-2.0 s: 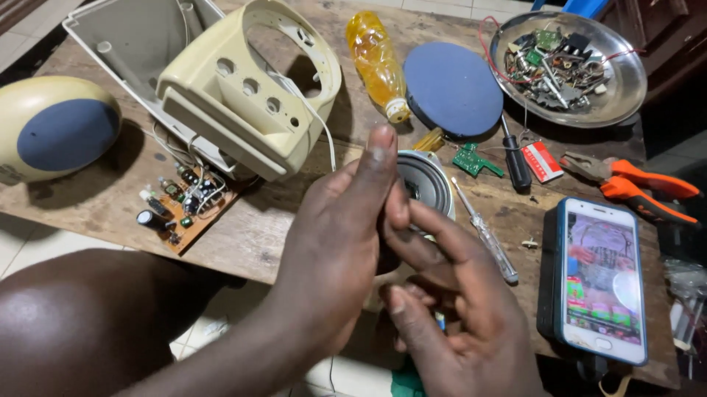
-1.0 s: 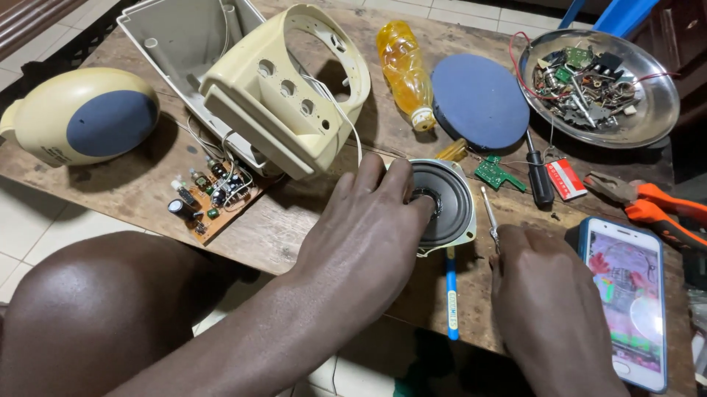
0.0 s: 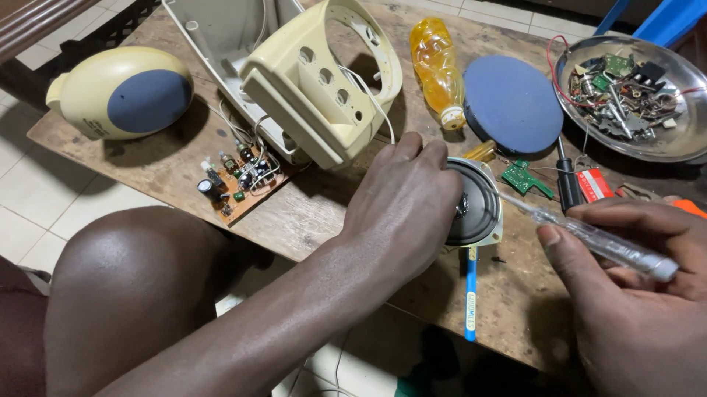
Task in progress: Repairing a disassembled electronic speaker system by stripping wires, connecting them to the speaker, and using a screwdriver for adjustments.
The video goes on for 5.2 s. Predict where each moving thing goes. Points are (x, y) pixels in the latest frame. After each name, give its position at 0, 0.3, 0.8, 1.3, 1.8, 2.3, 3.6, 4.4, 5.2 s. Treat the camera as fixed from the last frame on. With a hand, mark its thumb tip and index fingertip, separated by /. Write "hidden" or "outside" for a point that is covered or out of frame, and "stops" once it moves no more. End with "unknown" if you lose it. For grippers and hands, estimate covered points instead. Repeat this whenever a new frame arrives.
clear-handled tester screwdriver: (591, 236) (597, 214) (559, 215) (549, 212) (548, 215) (546, 212) (530, 212) (546, 220) (550, 219)
left hand: (420, 202)/(434, 200) (412, 207)/(425, 198) (422, 247)/(435, 269) (417, 252)/(436, 255) (414, 250)/(435, 254) (416, 248)/(435, 251) (414, 243)/(433, 245) (411, 247)/(426, 250) (401, 228)/(393, 240)
right hand: (551, 225)/(592, 216) (575, 184)/(583, 203) (539, 187)/(550, 205) (529, 187)/(538, 196) (529, 184)/(535, 200) (529, 187)/(532, 199) (519, 198)/(543, 196) (530, 205)/(547, 216) (531, 194)/(536, 203)

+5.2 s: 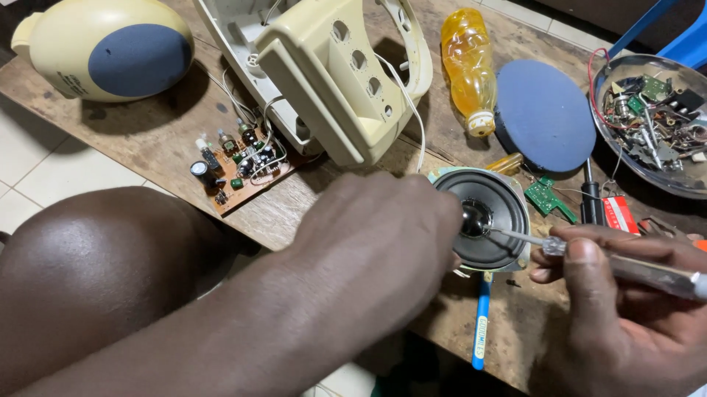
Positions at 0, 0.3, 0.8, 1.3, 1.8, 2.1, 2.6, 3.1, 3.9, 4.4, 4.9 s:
clear-handled tester screwdriver: (608, 264) (556, 257) (544, 254) (572, 265) (569, 267) (536, 269) (543, 278) stops
red battery with wire leads: (619, 215) (619, 215) (619, 215) (619, 215) (619, 215) (619, 215) (619, 215) (609, 238) (585, 294) (489, 331) (402, 364)
left hand: (431, 251)/(418, 261) (416, 246)/(425, 259) (416, 249)/(427, 261) (415, 252)/(421, 268) (417, 248)/(387, 249) (451, 253)/(406, 186) (392, 210)/(406, 183) (419, 226)/(424, 202) (446, 321)/(403, 340) (464, 378)/(475, 360) (418, 292)/(406, 282)
right hand: (584, 230)/(587, 240) (543, 235)/(582, 248) (529, 229)/(565, 242) (556, 239)/(587, 251) (553, 261)/(571, 242) (526, 284)/(544, 239) (614, 241)/(617, 235) (606, 207)/(600, 204) outside (537, 342)/(525, 346) (478, 327)/(479, 311)

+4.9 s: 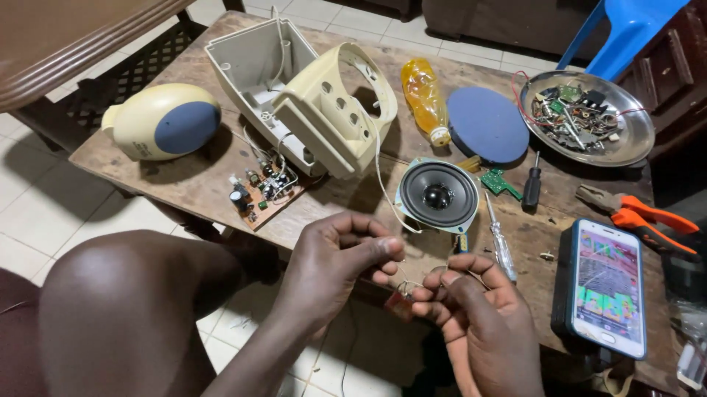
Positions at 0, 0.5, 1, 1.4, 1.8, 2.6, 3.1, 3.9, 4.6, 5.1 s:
left hand: (400, 242)/(392, 240) (394, 231)/(387, 227) (398, 223)/(402, 228) (402, 223)/(406, 228) (402, 222)/(406, 229) (406, 220)/(407, 231) (403, 224)/(406, 232) (408, 222)/(410, 228) (407, 222)/(410, 230) (399, 253)/(402, 252)
right hand: (453, 273)/(453, 264) (434, 255)/(436, 247) (444, 253)/(442, 251) (446, 252)/(444, 250) (445, 251)/(445, 251) (446, 252)/(446, 252) (447, 252)/(446, 253) (444, 259)/(439, 258) (442, 257)/(439, 258) (428, 268)/(424, 272)

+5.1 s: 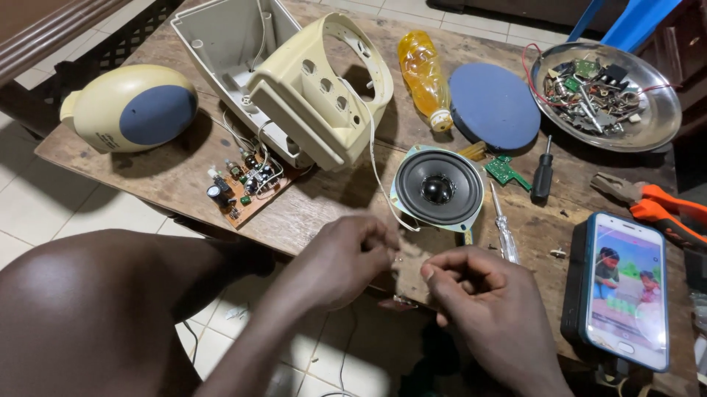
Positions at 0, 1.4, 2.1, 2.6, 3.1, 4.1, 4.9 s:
red battery with wire leads: (398, 303) (496, 295) (508, 186) (512, 179) stops
brown amplifier circuit board: (249, 187) (261, 217) (276, 211) (270, 212) (264, 214) (264, 214) (276, 207)
left hand: (393, 254)/(397, 251) (248, 232)/(229, 236) (259, 254)/(261, 238) (222, 244)/(244, 229) (169, 180)/(196, 172) (249, 217)/(208, 186) (271, 250)/(231, 202)
right hand: (425, 270)/(421, 274) (616, 223)/(602, 232) (527, 203)/(525, 201) (495, 229)/(510, 202) (488, 249)/(474, 235) (445, 255)/(445, 259) (426, 263)/(428, 264)

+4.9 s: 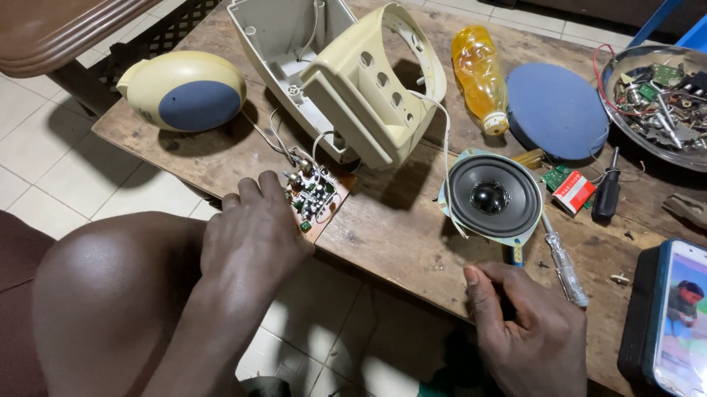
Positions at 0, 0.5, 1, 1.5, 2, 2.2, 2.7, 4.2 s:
left hand: (307, 243)/(271, 192) (294, 238)/(272, 190) (302, 241)/(276, 190) (302, 237)/(273, 185) (328, 226)/(300, 175) (402, 256)/(418, 252) (417, 264)/(418, 263) (413, 266)/(426, 262)
right hand: (472, 274)/(473, 275) (473, 273)/(472, 274) (476, 272)/(478, 272) (483, 268)/(486, 269) (466, 276)/(465, 264) (457, 276)/(452, 264) (452, 274)/(449, 266) (549, 261)/(563, 247)

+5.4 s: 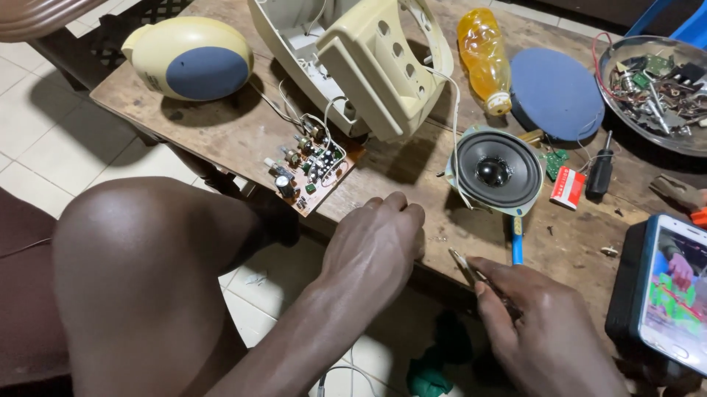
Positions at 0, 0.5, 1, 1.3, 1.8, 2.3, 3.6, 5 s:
clear-handled tester screwdriver: (492, 290) (466, 274) (456, 257) (449, 257) (450, 261) (452, 258) (450, 254) (446, 250)
left hand: (401, 246)/(409, 245) (429, 239)/(422, 233) (440, 243)/(435, 233) (440, 241)/(439, 236) (441, 240)/(441, 234) (444, 236)/(444, 233) (445, 236)/(443, 233) (437, 237)/(443, 232)
right hand: (480, 288)/(466, 262) (475, 297)/(459, 262) (469, 294)/(453, 272) (459, 292)/(447, 277) (459, 303)/(448, 274) (460, 302)/(453, 280) (454, 298)/(451, 268) (454, 298)/(450, 267)

